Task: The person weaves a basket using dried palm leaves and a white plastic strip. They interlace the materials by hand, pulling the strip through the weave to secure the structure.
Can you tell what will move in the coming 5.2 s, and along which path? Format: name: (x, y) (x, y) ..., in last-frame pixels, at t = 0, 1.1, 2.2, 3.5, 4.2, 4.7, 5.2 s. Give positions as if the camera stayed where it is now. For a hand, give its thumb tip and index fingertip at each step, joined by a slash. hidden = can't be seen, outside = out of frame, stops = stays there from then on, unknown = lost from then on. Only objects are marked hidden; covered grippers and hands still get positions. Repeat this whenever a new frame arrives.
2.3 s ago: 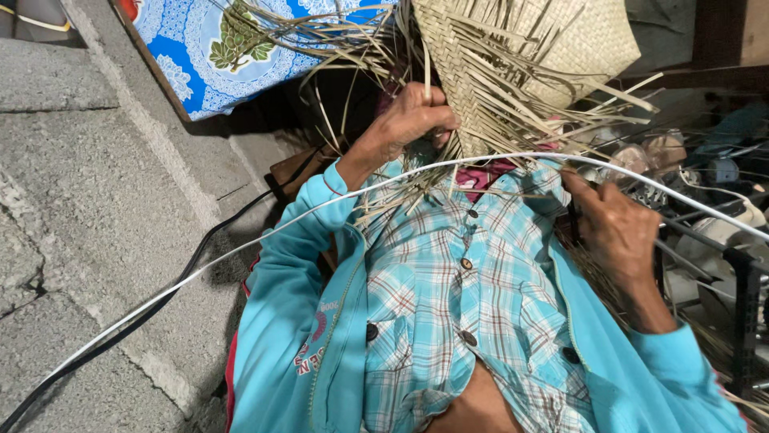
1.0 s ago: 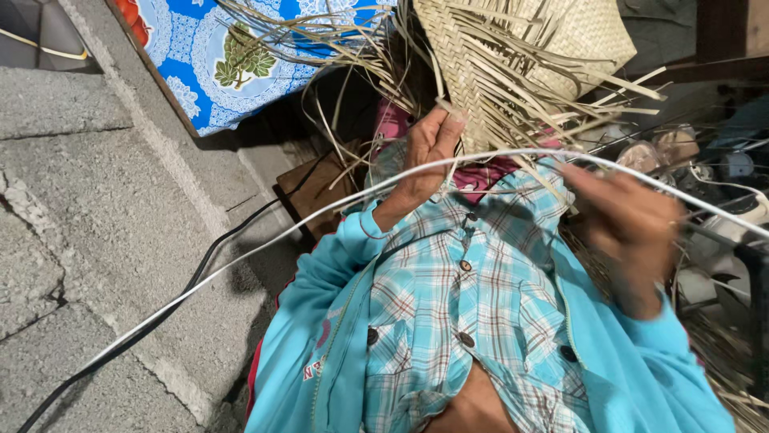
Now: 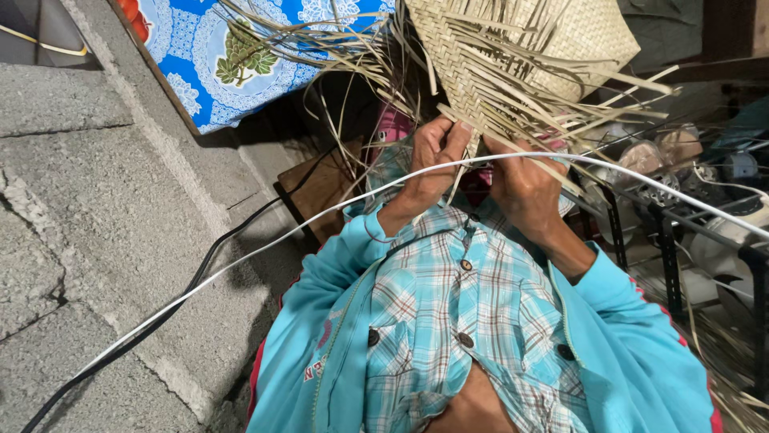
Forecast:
left hand: (466, 124)/(470, 143) (380, 53)/(388, 57) (464, 133)/(456, 130) (477, 130)/(464, 130) (422, 152)/(374, 121) (484, 139)/(485, 133) (473, 124)/(466, 133)
right hand: (498, 155)/(487, 132) (499, 157)/(489, 138) (490, 145)/(488, 139) (496, 156)/(483, 138) (508, 152)/(500, 132) (508, 159)/(494, 134) (598, 215)/(571, 185)

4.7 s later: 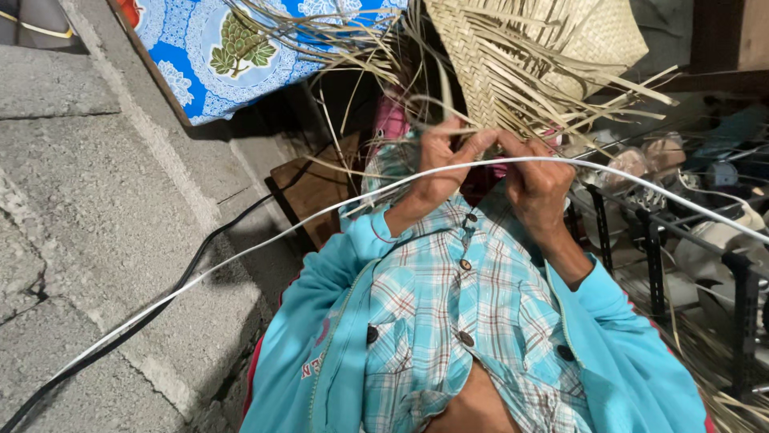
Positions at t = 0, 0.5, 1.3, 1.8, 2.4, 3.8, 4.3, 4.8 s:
left hand: (491, 137)/(492, 132) (480, 122)/(472, 131) (483, 112)/(481, 125) (486, 120)/(483, 139) (493, 131)/(486, 139) (482, 147)/(490, 140) (456, 98)/(458, 108) (480, 138)/(473, 133)
right hand: (513, 158)/(502, 132) (599, 216)/(573, 186) (621, 213)/(614, 195) (527, 163)/(508, 138) (526, 172)/(509, 145) (505, 158)/(504, 146) (505, 157)/(504, 143) (509, 144)/(506, 136)

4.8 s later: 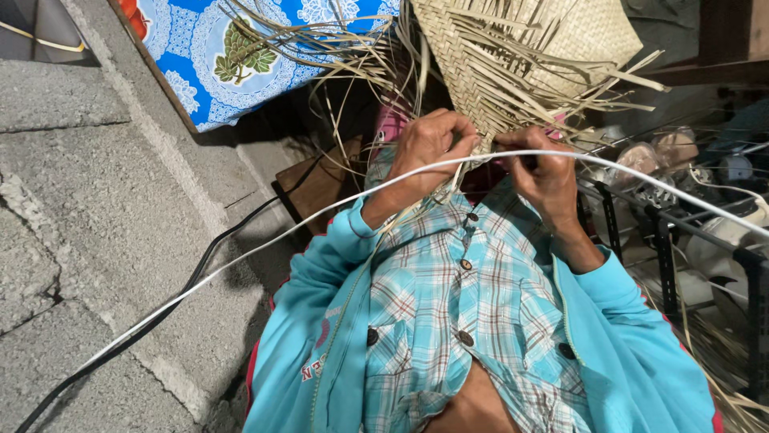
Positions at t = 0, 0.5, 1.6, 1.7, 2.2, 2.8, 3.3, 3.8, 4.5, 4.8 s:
left hand: (475, 140)/(468, 136) (476, 138)/(470, 136) (488, 154)/(473, 135) (492, 154)/(493, 147) (487, 141)/(485, 136) (465, 123)/(473, 132) (469, 124)/(471, 134) (467, 120)/(465, 136) (464, 120)/(463, 139) (478, 129)/(474, 139)
right hand: (505, 146)/(501, 139) (505, 146)/(503, 141) (522, 160)/(508, 134) (524, 163)/(508, 134) (602, 228)/(584, 200) (516, 165)/(496, 134) (503, 160)/(487, 125) (496, 155)/(483, 128) (495, 139)/(490, 134) (490, 145)/(491, 132)

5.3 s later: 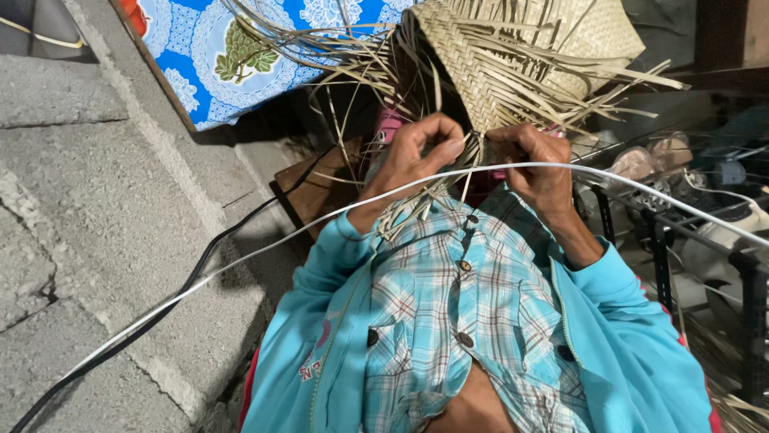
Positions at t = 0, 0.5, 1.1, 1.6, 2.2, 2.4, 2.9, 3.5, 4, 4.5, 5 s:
left hand: (462, 146)/(459, 147) (471, 150)/(477, 138) (455, 160)/(446, 159) (439, 165)/(436, 162) (465, 146)/(460, 151) (466, 145)/(464, 144) (462, 143)/(467, 137) (473, 136)/(470, 139) (492, 136)/(466, 158) (501, 142)/(487, 172) (499, 141)/(475, 168)
right hand: (508, 146)/(496, 135) (505, 145)/(496, 134) (495, 140)/(493, 135) (503, 137)/(498, 129) (495, 142)/(492, 135) (500, 139)/(494, 133) (501, 140)/(501, 135) (508, 152)/(494, 132) (524, 167)/(492, 138) (547, 175)/(517, 154) (602, 188)/(584, 159)

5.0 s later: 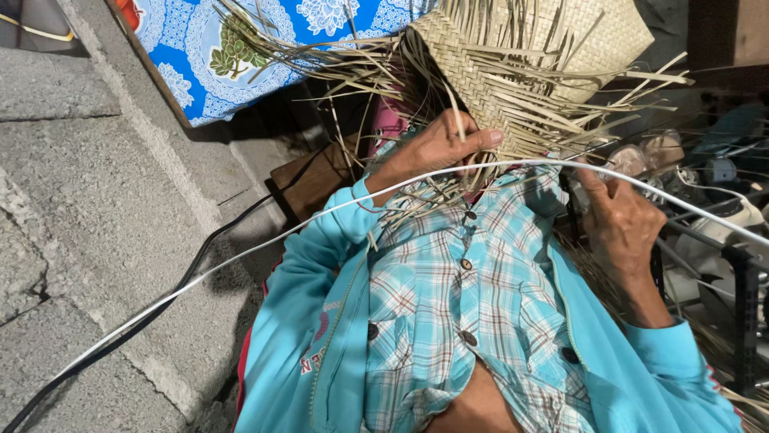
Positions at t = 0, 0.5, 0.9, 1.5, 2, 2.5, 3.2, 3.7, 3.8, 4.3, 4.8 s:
partly woven palm leaf basket: (524, 67) (528, 67) (530, 67) (529, 67) (530, 66) (525, 65) (534, 58) stops
left hand: (500, 139)/(476, 167) (503, 162)/(499, 164) (501, 157)/(503, 155) (495, 155)/(481, 159) (494, 145)/(485, 155) (489, 157)/(497, 143) (483, 131)/(479, 108) (485, 139)/(484, 146) (489, 138)/(485, 142) (479, 134)/(470, 138) (480, 132)/(474, 126)
right hand: (601, 187)/(584, 157) (623, 183)/(610, 160) (621, 192)/(605, 162) (619, 198)/(610, 168) (631, 205)/(625, 180) (587, 176)/(599, 161) (510, 145)/(514, 144) (509, 146)/(515, 144) (507, 151)/(513, 147) (508, 151)/(511, 148) (502, 145)/(510, 148)

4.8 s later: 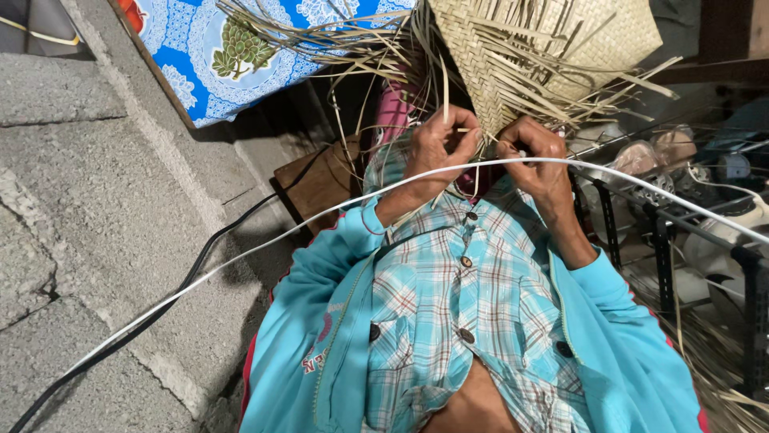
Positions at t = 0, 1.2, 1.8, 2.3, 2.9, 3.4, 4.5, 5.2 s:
left hand: (479, 132)/(473, 127) (485, 128)/(484, 127) (484, 129)/(486, 124) (489, 127)/(481, 137) (498, 138)/(492, 126) (500, 147)/(496, 131) (484, 110)/(489, 130) (493, 119)/(492, 132)
right hand: (501, 146)/(509, 149) (527, 151)/(535, 152) (544, 153)/(553, 158) (546, 154)/(554, 157) (591, 229)/(589, 217) (514, 139)/(514, 140) (544, 171)/(533, 149) (548, 172)/(529, 142)

